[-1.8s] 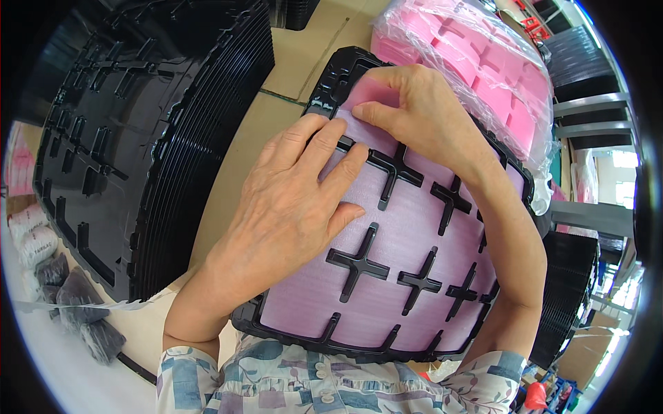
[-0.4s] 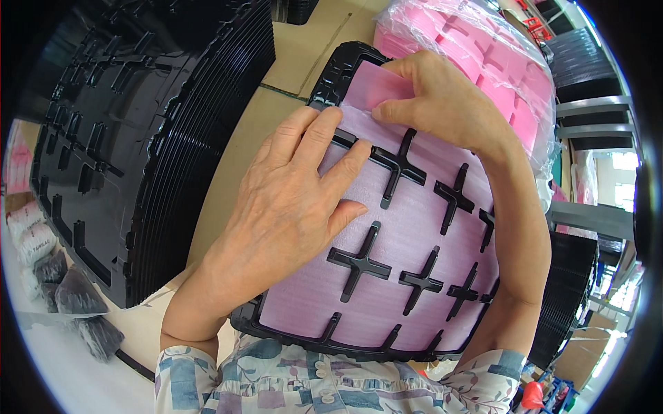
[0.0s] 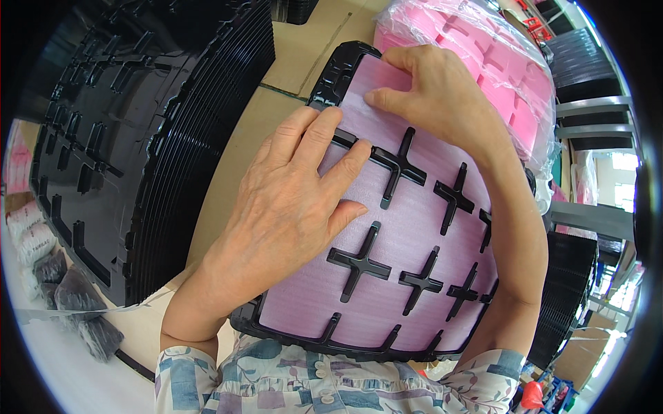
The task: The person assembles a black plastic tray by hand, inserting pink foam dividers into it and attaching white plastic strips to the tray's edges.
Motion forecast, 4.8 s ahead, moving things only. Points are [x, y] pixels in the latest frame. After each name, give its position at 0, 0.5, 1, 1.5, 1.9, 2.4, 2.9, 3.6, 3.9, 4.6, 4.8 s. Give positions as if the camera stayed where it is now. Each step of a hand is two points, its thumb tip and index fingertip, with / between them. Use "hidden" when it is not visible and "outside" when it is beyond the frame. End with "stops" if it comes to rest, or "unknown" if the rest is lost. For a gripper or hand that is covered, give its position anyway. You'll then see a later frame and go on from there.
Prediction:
black plastic tray with pink foam liner: [390, 219] [390, 219] [412, 234] [445, 219] [535, 302] [567, 331] [571, 347] [578, 326] stops
left hand: [353, 211]/[364, 149] [325, 171]/[326, 133] [292, 217]/[266, 148] [292, 262]/[272, 140] outside/[210, 327] [567, 296]/[570, 289] [569, 320]/[563, 307] [271, 297]/[281, 278] [211, 303]/[208, 291] [107, 263]/[88, 240] [134, 258]/[122, 244]
right hand: [381, 98]/[395, 87] [392, 100]/[391, 91] [421, 142]/[436, 131] [481, 311]/[479, 317] [493, 350]/[491, 344] [508, 406]/[532, 401] [533, 360]/[548, 357] [552, 352]/[560, 345] [524, 360]/[540, 357] [294, 370]/[286, 368] [247, 363]/[242, 358]

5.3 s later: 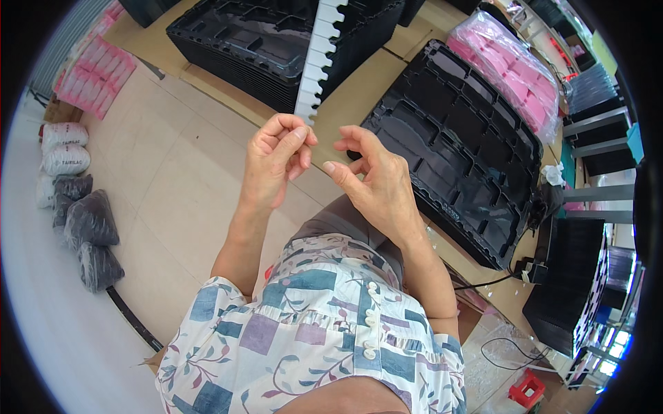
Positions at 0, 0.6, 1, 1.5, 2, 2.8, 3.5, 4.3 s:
long white strip of adhesive tabs: [319, 57] [318, 70] [343, 104] [351, 108] [330, 99] [330, 81] stops
small white adhesive tab: hidden hidden hidden [356, 201] [380, 184] [395, 132] stops
left hand: [297, 122]/[299, 124] [312, 134]/[306, 123] [350, 172]/[354, 159] [351, 199]/[351, 197] [349, 188]/[348, 180] [362, 170]/[372, 154] stops
right hand: [337, 165]/[347, 137] [341, 171]/[346, 150] [360, 182]/[359, 180] [361, 211]/[366, 213] [395, 187]/[399, 182] [403, 125]/[409, 126] [401, 130]/[414, 128] [412, 123]/[417, 127]

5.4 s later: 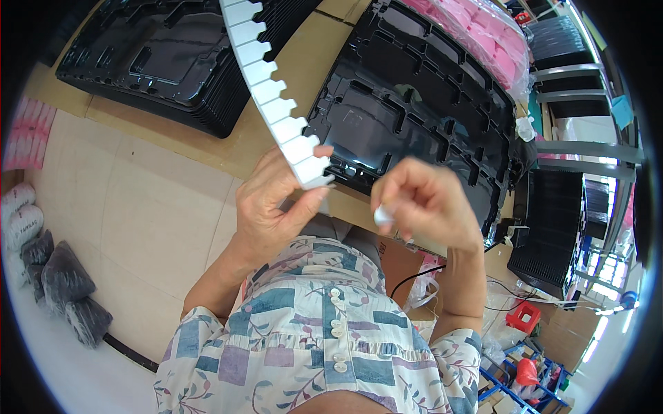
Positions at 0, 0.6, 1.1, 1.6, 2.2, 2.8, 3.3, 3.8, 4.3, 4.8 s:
long white strip of adhesive tabs: [265, 93] [289, 105] [238, 62] [249, 35] [247, 42] [247, 44] [247, 51] [247, 52] [246, 48] [239, 53]
small white adhesive tab: hidden [344, 188] [416, 77] [389, 29] stops
left hand: [320, 190]/[326, 167] [335, 187]/[340, 178] [350, 171]/[349, 155] [349, 177]/[350, 158] [349, 181]/[349, 163] [351, 184]/[349, 165] [351, 190]/[348, 169] [352, 191]/[348, 169] [351, 189]/[346, 169] [346, 192]/[340, 174]
right hand: [386, 207]/[380, 196] [352, 195]/[361, 189] [429, 80]/[434, 81] [391, 20]/[400, 20] [388, 24]/[401, 26] [394, 22]/[402, 24] [398, 22]/[404, 22] [396, 23]/[404, 23] [406, 22]/[411, 24] [398, 24]/[403, 26]

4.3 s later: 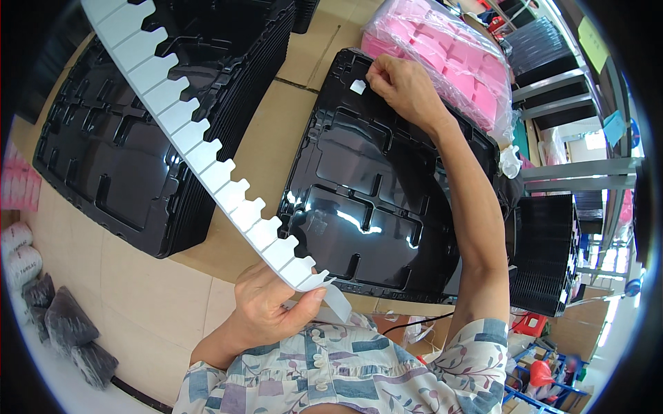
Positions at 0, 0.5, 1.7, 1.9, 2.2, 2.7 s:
long white strip of adhesive tabs: [200, 155] [194, 161] [192, 168] [191, 168] [188, 171] [255, 184]
small white adhesive tab: [357, 87] [354, 87] [349, 89] [354, 89] [387, 49] [354, 167]
left hand: [320, 291]/[314, 274] [317, 293]/[309, 278] [319, 296]/[311, 280] [319, 295]/[311, 281] [317, 298]/[310, 285] [312, 272]/[309, 256]
right hand: [372, 76]/[377, 76] [362, 82]/[368, 81] [357, 88]/[360, 83] [364, 88]/[367, 87] [387, 57]/[385, 61] [406, 217]/[399, 229]

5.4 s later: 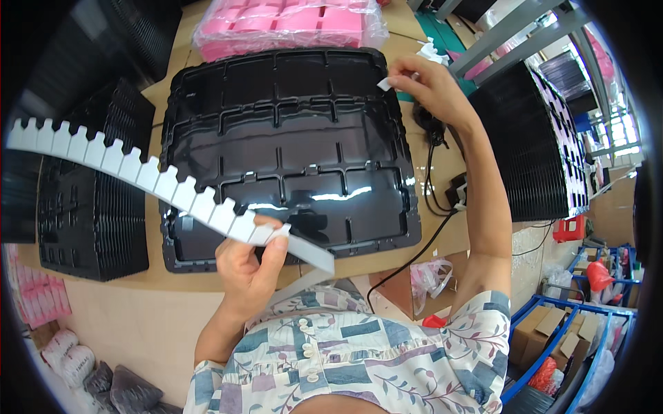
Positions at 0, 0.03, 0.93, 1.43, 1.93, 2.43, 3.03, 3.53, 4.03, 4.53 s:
long white strip of adhesive tabs: [161, 184] [162, 184] [164, 195] [170, 205] [172, 198] [173, 207] [177, 213] [180, 209] [187, 222] [192, 226]
small white adhesive tab: [384, 84] [378, 83] [359, 78] [360, 77] [360, 78] [359, 79] [360, 78] [363, 79] [359, 82] [360, 84]
left hand: [279, 241]/[278, 237] [279, 241]/[277, 237] [282, 251]/[281, 247] [285, 257]/[285, 254] [287, 251]/[285, 251] [290, 256]/[287, 255] [296, 258]/[289, 256] [296, 261]/[289, 259] stops
right hand: [389, 81]/[394, 81] [384, 77]/[389, 76] [358, 80]/[369, 74] [359, 76]/[369, 73] [363, 71]/[369, 69] [360, 72]/[365, 69] [365, 76]/[369, 74] [376, 55]/[380, 61] [364, 77]/[370, 74] [365, 81]/[369, 80]

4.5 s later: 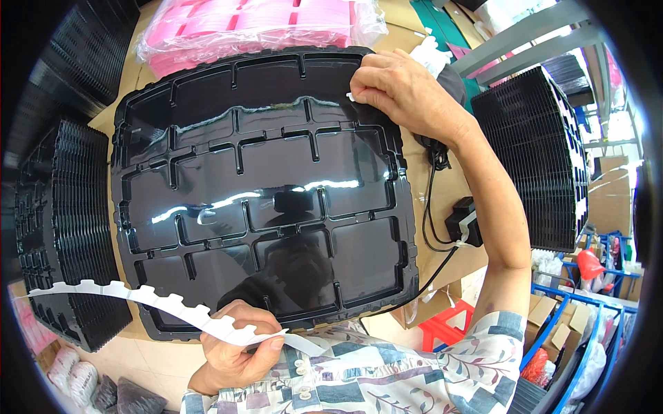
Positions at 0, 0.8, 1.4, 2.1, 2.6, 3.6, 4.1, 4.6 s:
long white strip of adhesive tabs: [166, 303] [171, 312] [139, 260] [158, 334] [166, 287] [171, 305] [170, 308] [175, 325]
small white adhesive tab: hidden hidden hidden [303, 337] [397, 245] [375, 236] [376, 238] [376, 244]
left hand: [285, 334]/[275, 332] [286, 333]/[276, 329] [268, 312]/[260, 303] [286, 338]/[306, 340] [293, 323]/[294, 313] [283, 321]/[288, 314] [284, 322]/[287, 315] [286, 328]/[291, 322]
right hand: [359, 92]/[364, 91] [368, 95]/[371, 93] [379, 285]/[355, 278] [318, 337]/[317, 341] [405, 243]/[412, 240] [374, 238]/[389, 222] [381, 231]/[388, 222] [384, 235]/[393, 237]

